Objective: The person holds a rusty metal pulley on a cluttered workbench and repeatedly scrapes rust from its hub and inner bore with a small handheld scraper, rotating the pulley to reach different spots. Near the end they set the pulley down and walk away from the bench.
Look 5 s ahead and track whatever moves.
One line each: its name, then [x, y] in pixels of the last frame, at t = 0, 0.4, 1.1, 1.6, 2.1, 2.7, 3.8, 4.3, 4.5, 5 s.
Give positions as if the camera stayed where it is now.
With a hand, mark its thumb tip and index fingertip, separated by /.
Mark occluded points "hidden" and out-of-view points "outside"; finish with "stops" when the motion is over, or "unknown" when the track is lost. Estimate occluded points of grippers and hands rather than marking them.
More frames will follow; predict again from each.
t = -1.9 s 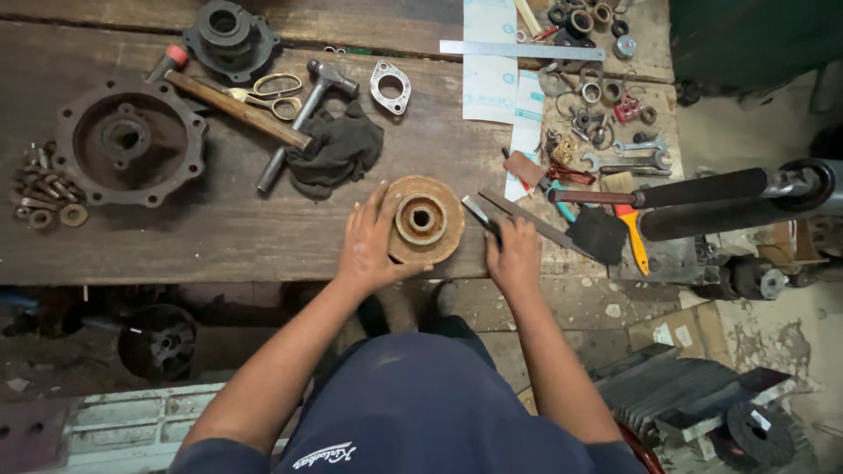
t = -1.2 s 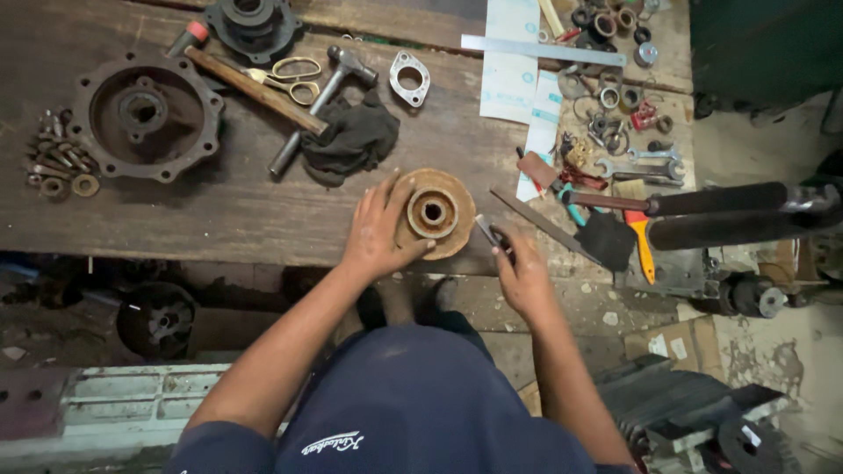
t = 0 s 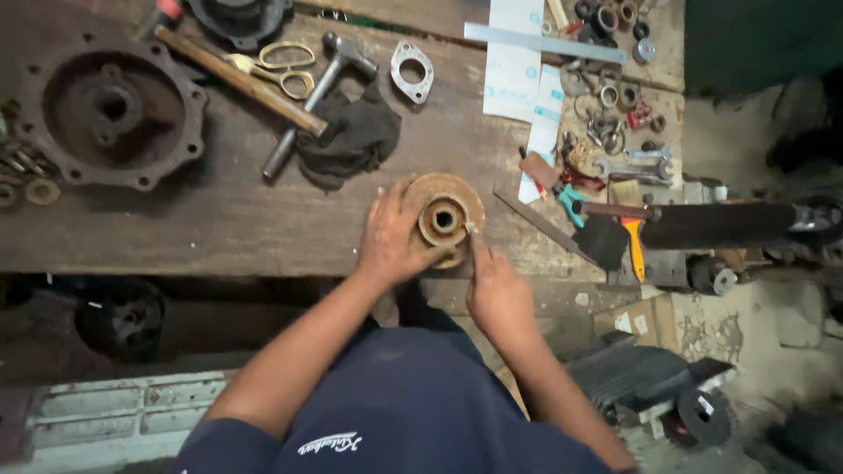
small steel chisel: [474, 237] [472, 228] [477, 228] [475, 220] [473, 223] [464, 235] [470, 233] [469, 230] [472, 236] [469, 229]
left hand: [448, 251]/[426, 188] [449, 249]/[426, 185] [451, 249]/[430, 187] [456, 249]/[435, 187] [456, 249]/[434, 185] [457, 255]/[440, 189] [435, 256]/[444, 183] [447, 253]/[422, 188] stops
right hand: [477, 275]/[475, 230] [480, 271]/[476, 225] [480, 272]/[481, 224] [483, 266]/[482, 222] [483, 265]/[477, 231] [469, 271]/[471, 232] [483, 271]/[472, 226] [481, 266]/[471, 221] [483, 265]/[472, 223] [478, 257]/[471, 216]

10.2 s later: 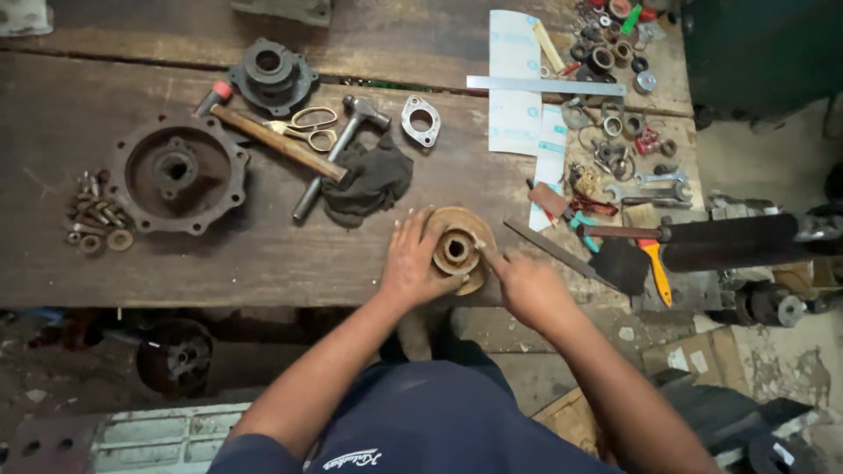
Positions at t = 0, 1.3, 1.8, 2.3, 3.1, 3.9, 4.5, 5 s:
small steel chisel: [485, 250] [481, 242] [485, 247] [484, 246] [487, 250] [531, 310] [540, 296] [501, 294]
left hand: [461, 280]/[443, 219] [449, 281]/[463, 216] [450, 279]/[465, 212] [452, 283]/[468, 212] [456, 281]/[469, 210] [466, 289]/[432, 226] [464, 281]/[438, 222] [475, 269]/[436, 219]
right hand: [504, 273]/[484, 240] [506, 275]/[487, 247] [506, 275]/[488, 249] [506, 276]/[488, 250] [503, 273]/[488, 248] [539, 304]/[523, 286] [523, 282]/[521, 270] [489, 281]/[489, 265]

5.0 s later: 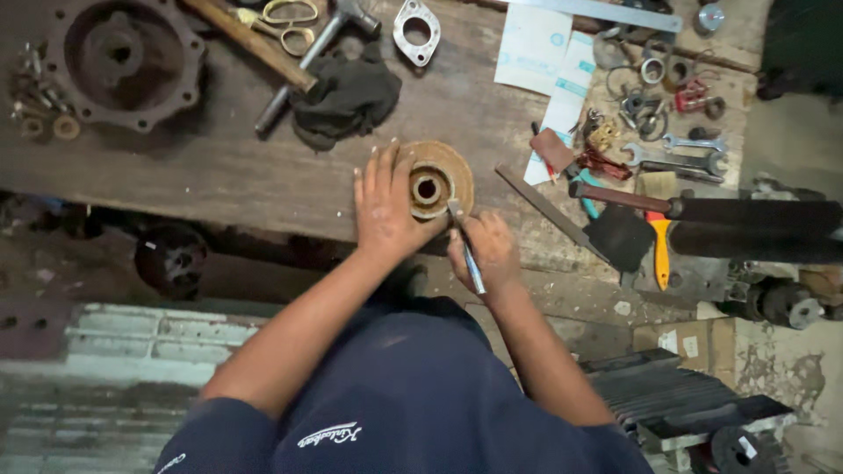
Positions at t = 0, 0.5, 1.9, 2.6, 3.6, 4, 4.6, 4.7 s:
rusty round metal pulley: [429, 187] [430, 181] [426, 189] [417, 184] stops
small steel chisel: [466, 248] [473, 237] [521, 244] [503, 235] [458, 202] stops
long flat metal file: [551, 212] [551, 212] [551, 212] [551, 212] [538, 203] [481, 216] [469, 213] [474, 208]
left hand: [448, 216]/[410, 153] [445, 210]/[409, 151] [433, 223]/[439, 142] [424, 222]/[421, 142] [421, 223]/[411, 144] [425, 215]/[410, 145] stops
right hand: [457, 231]/[459, 213] [457, 216]/[457, 196] [494, 232]/[498, 229] [562, 262]/[500, 217] [537, 200]/[547, 189] [460, 206]/[476, 200] [446, 195]/[468, 212] [445, 194]/[468, 210]

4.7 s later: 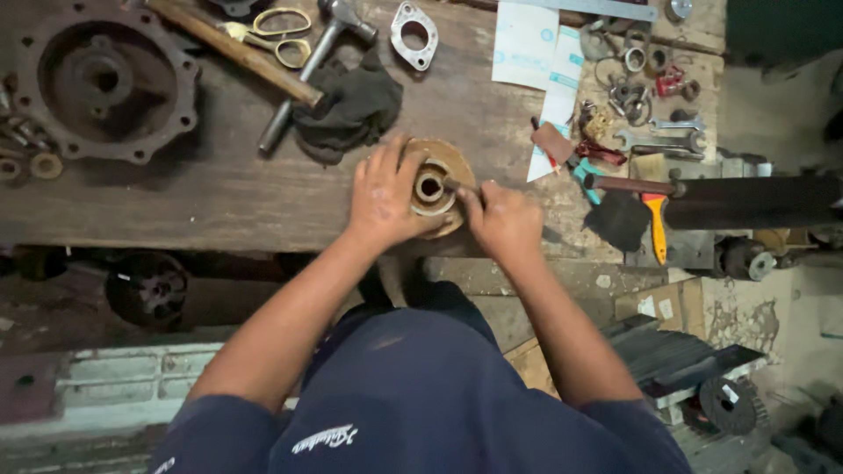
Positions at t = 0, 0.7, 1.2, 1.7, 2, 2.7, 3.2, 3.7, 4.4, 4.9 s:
long flat metal file: [490, 205] [498, 215] [495, 214] [497, 207] [496, 220] [504, 211] [501, 234] [497, 235] [507, 224] [503, 226]
right hand: [462, 195]/[484, 209] [466, 202]/[487, 212] [465, 199]/[488, 210] [465, 197]/[485, 208] [467, 201]/[486, 213] [470, 189]/[486, 190] [463, 200]/[477, 208] [460, 203]/[477, 216] [467, 189]/[485, 203] [464, 192]/[483, 206]

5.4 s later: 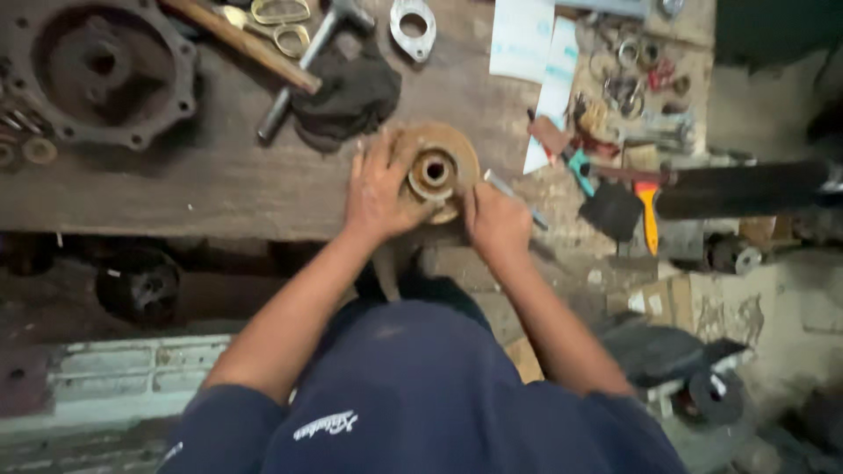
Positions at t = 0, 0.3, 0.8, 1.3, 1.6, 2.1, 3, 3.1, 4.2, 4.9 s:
long flat metal file: [501, 221] [498, 219] [504, 204] [502, 205] [504, 200] [502, 205] [510, 204] [507, 211] [503, 197] [499, 213]

